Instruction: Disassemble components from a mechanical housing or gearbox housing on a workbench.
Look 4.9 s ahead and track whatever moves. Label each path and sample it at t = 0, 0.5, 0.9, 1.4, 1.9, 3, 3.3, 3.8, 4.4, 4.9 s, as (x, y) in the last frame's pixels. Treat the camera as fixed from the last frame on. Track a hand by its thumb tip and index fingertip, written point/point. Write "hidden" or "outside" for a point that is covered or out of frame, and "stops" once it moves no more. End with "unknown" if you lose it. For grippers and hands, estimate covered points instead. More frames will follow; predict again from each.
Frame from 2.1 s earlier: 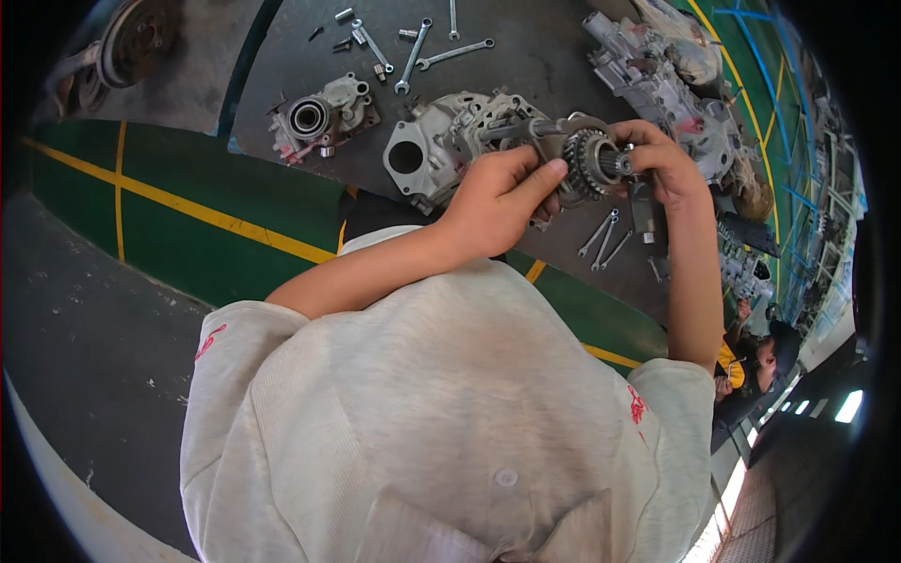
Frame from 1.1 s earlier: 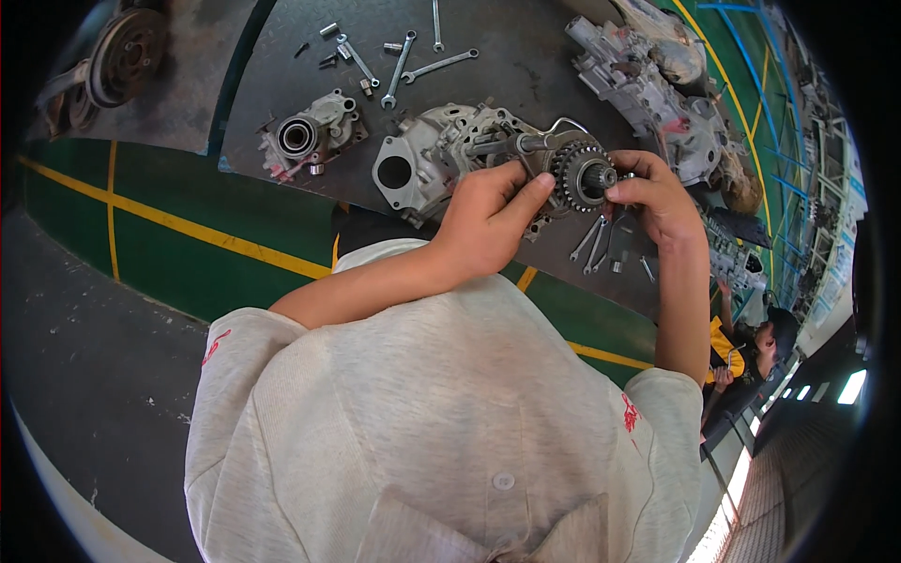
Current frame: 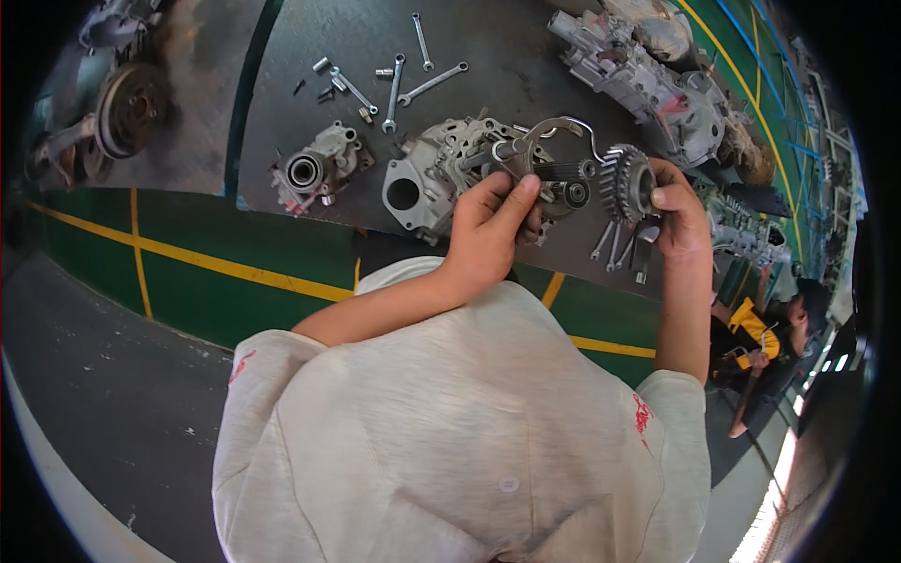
metal shift fork with rod: (524, 152) (519, 150) (518, 145) (516, 166) (520, 167) (366, 97) (373, 120) (396, 142) (392, 166) (382, 171)
large helical gear: (626, 184) (612, 179) (611, 190) (618, 219) (623, 194) (619, 157) (585, 172) (540, 177) (526, 174) (519, 165)
small gear on short shaft: (645, 242) (645, 220) (634, 232) (617, 270) (603, 250) (650, 195) (629, 195) (596, 169) (560, 145) hidden
left hand: (530, 179)/(533, 208) (538, 184)/(543, 197) (545, 188)/(550, 196) (526, 198)/(521, 218) (523, 198)/(532, 211) (370, 119)/(406, 140) (374, 144)/(406, 164) (403, 161)/(427, 176) (407, 183)/(430, 193) (391, 193)/(413, 203)
right hand: (656, 191)/(626, 166) (644, 181)/(611, 161) (640, 199)/(612, 173) (638, 233)/(613, 196) (646, 204)/(597, 161) (659, 165)/(615, 149) (617, 171)/(583, 146) (563, 169)/(529, 155) (561, 190)/(509, 150) (542, 189)/(510, 139)

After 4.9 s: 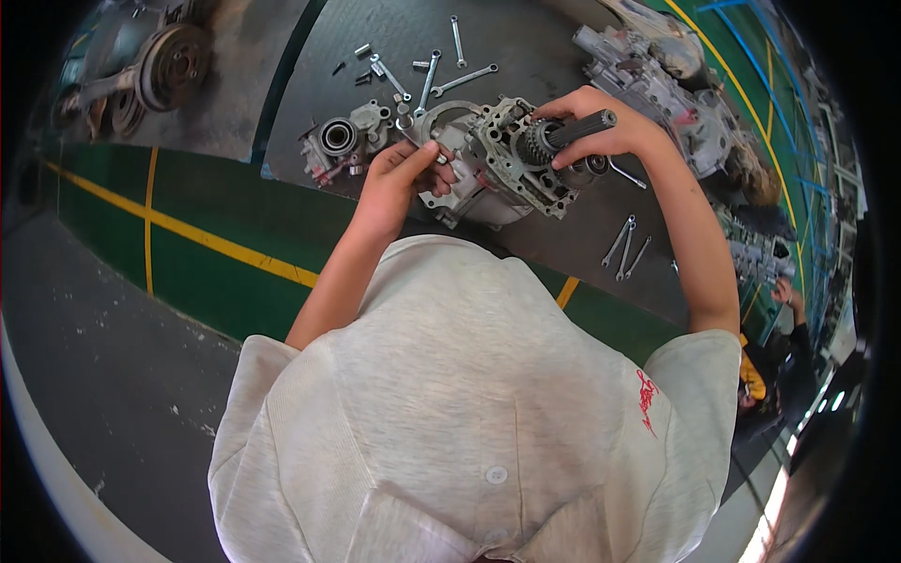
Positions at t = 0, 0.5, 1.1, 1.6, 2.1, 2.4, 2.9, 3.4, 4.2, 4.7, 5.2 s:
metal shift fork with rod: (422, 124) (397, 124) (388, 138) (418, 163) (474, 183) (497, 166) (530, 132) (523, 137) (445, 115) (436, 107) (431, 103)
large helical gear: (545, 141) (562, 140) (591, 116) (670, 148) (631, 221) (635, 177) (618, 152) (631, 164) (626, 93) (600, 125) (550, 141)
small gear on short shaft: hidden hidden hidden (676, 178) (614, 246) (623, 207) (612, 179) (627, 188) (637, 138) (630, 168) (612, 166)
left hand: (429, 144)/(446, 159) (403, 139)/(418, 156) (378, 155)/(391, 169) (418, 186)/(432, 180) (464, 211)/(474, 203) (516, 181)/(523, 171) (559, 146)/(563, 139) (554, 150)/(563, 145) (467, 133)/(479, 128) (452, 127)/(467, 126) (443, 121)/(459, 122)
right hand: (565, 162)/(538, 118) (563, 156)/(566, 115) (591, 144)/(586, 94) (673, 150)/(649, 112) (637, 212)/(617, 182) (626, 164)/(615, 146) (624, 134)/(596, 123) (640, 143)/(611, 128) (633, 72)/(615, 63) (615, 114)/(602, 96) (602, 150)/(584, 133)

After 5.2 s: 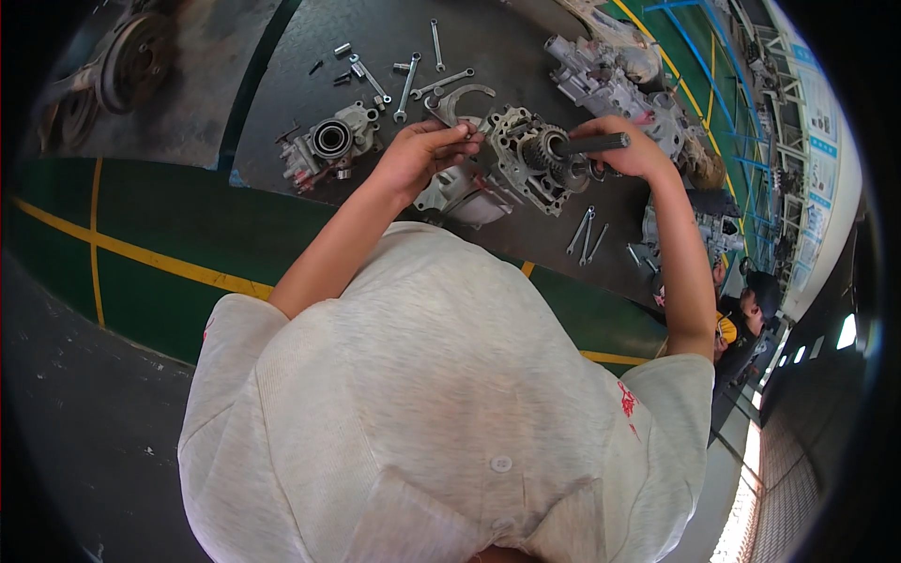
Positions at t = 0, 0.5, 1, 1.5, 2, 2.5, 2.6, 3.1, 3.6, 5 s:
metal shift fork with rod: (446, 108) (447, 103) (460, 99) (424, 110) (427, 115) (411, 107) (409, 108) (405, 108) (394, 103) (425, 109)
small gear on short shaft: (598, 169) (617, 201) (636, 238) (558, 205) (522, 135) (524, 127) (522, 128) (520, 137) (584, 164) (569, 215)
left hand: (461, 127)/(470, 128) (463, 129)/(470, 128) (463, 125)/(471, 127) (427, 134)/(437, 137) (434, 134)/(446, 140) (425, 124)/(441, 129) (424, 123)/(440, 128) (420, 124)/(436, 128) (404, 124)/(415, 126) (430, 131)/(436, 136)
right hand: (591, 155)/(573, 139) (574, 165)/(570, 129) (656, 202)/(639, 194) (567, 194)/(565, 178) (506, 131)/(522, 112) (507, 123)/(520, 110) (509, 125)/(520, 112) (520, 135)/(517, 112) (577, 179)/(577, 136) (556, 224)/(578, 203)

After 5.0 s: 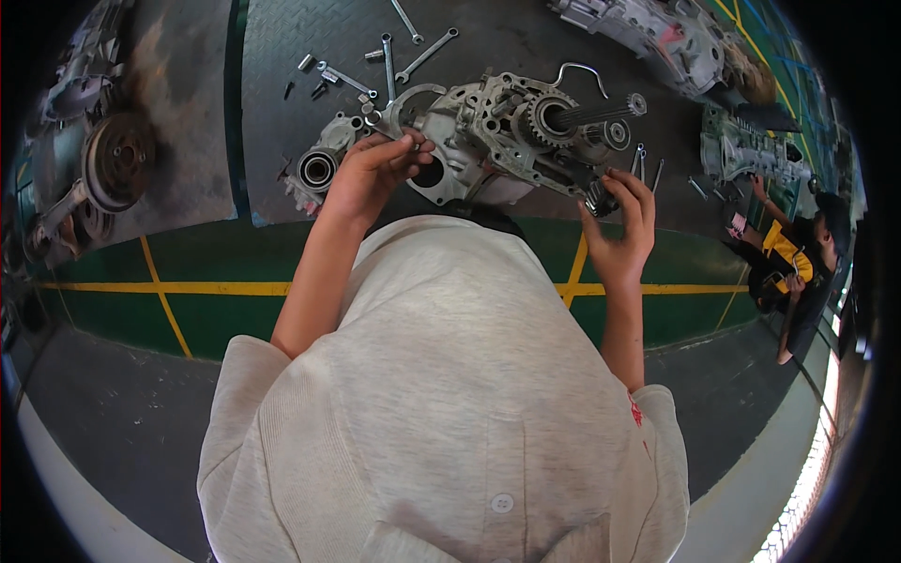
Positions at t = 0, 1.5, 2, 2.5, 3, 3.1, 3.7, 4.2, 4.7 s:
metal shift fork with rod: (391, 115) (423, 115) (430, 169) (412, 283) (406, 291) (406, 282) (405, 210) (443, 61) (494, 48)
small gear on short shaft: (597, 194) (570, 189) (567, 182) (560, 153) (561, 148) (565, 145) (565, 151) (560, 163) (551, 165)
left hand: (405, 139)/(416, 139) (427, 143)/(435, 144) (447, 193)/(461, 181) (429, 296)/(436, 283) (424, 306)/(430, 294) unknown
right hand: (584, 205)/(604, 180) (539, 180)/(572, 182) (544, 183)/(574, 167) (547, 158)/(554, 137) (538, 158)/(574, 129) (542, 153)/(575, 127) (543, 159)/(579, 152) (541, 171)/(571, 162) (538, 177)/(564, 164)

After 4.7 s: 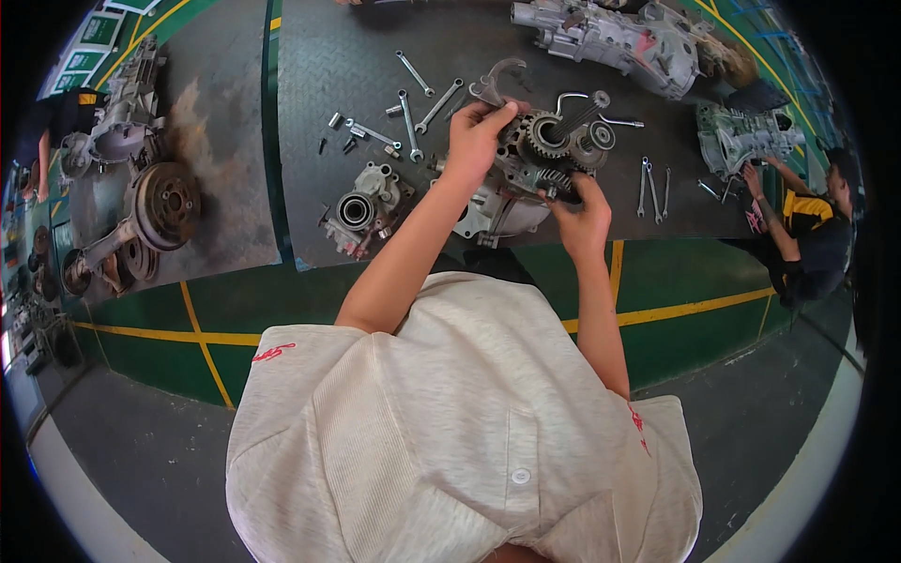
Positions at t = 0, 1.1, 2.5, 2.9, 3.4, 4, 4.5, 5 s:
metal shift fork with rod: (489, 87) (464, 88) (453, 109) (466, 103) (480, 101) (483, 99) (461, 108) (453, 111)
small gear on short shaft: (556, 183) (609, 229) (527, 92) (547, 104) (534, 94) (539, 96) (547, 83) (530, 104)
left hand: (511, 108)/(518, 107) (489, 100)/(497, 98) (475, 116)/(484, 114) (485, 109)/(496, 105) (494, 108)/(502, 101) (498, 107)/(506, 101) (478, 115)/(490, 109) (472, 124)/(484, 126)
right hand: (547, 195)/(567, 180) (633, 230)/(600, 207) (523, 110)/(518, 82) (552, 114)/(534, 90) (524, 93)/(543, 86) (531, 96)/(549, 88) (532, 83)/(545, 90) (502, 94)/(543, 118)

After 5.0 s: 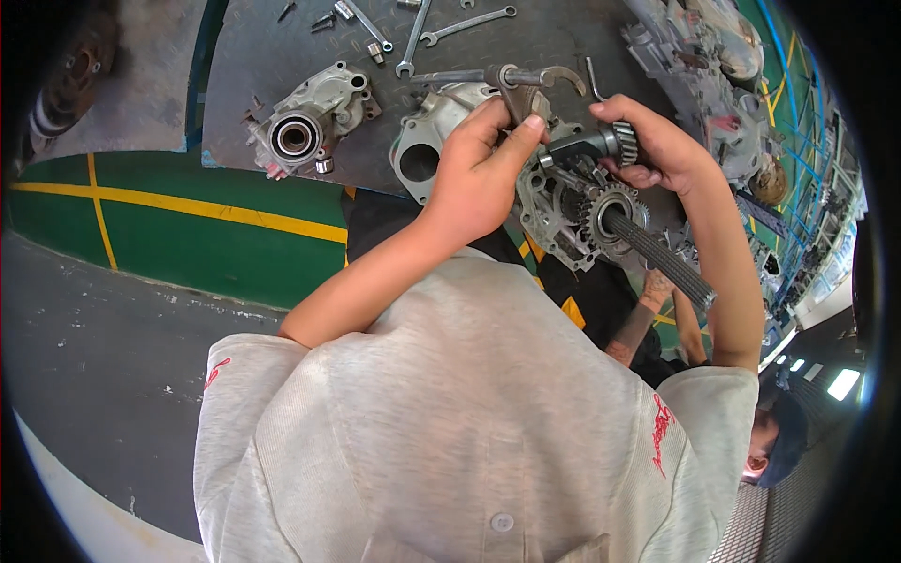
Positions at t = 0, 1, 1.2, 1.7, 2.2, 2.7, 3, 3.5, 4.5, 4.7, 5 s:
metal shift fork with rod: (518, 84) (527, 114) (515, 112) (420, 98) (448, 121) (437, 135) (442, 140) hidden hidden hidden (432, 181)
small gear on short shaft: (614, 144) (600, 131) (602, 126) (605, 110) (670, 139) (702, 204) (700, 236) (669, 241) (666, 253) (643, 300) (550, 295)
left hand: (535, 125)/(543, 131) (557, 151)/(562, 142) (539, 146)/(543, 143) (450, 126)/(455, 124) (466, 141)/(457, 136) (450, 148)/(433, 138) (461, 157)/(446, 144) (566, 160)/(557, 144) (581, 151)/(567, 103) (555, 186)/(559, 115) (514, 324)/(531, 272)
right hand: (593, 107)/(613, 165) (596, 114)/(577, 119) (583, 126)/(567, 116) (583, 114)/(578, 105) (673, 112)/(645, 126) (723, 189)/(688, 179) (720, 229)/(697, 209) (687, 233)/(673, 217) (687, 244)/(676, 228) (668, 289)/(657, 275) (546, 279)/(559, 275)

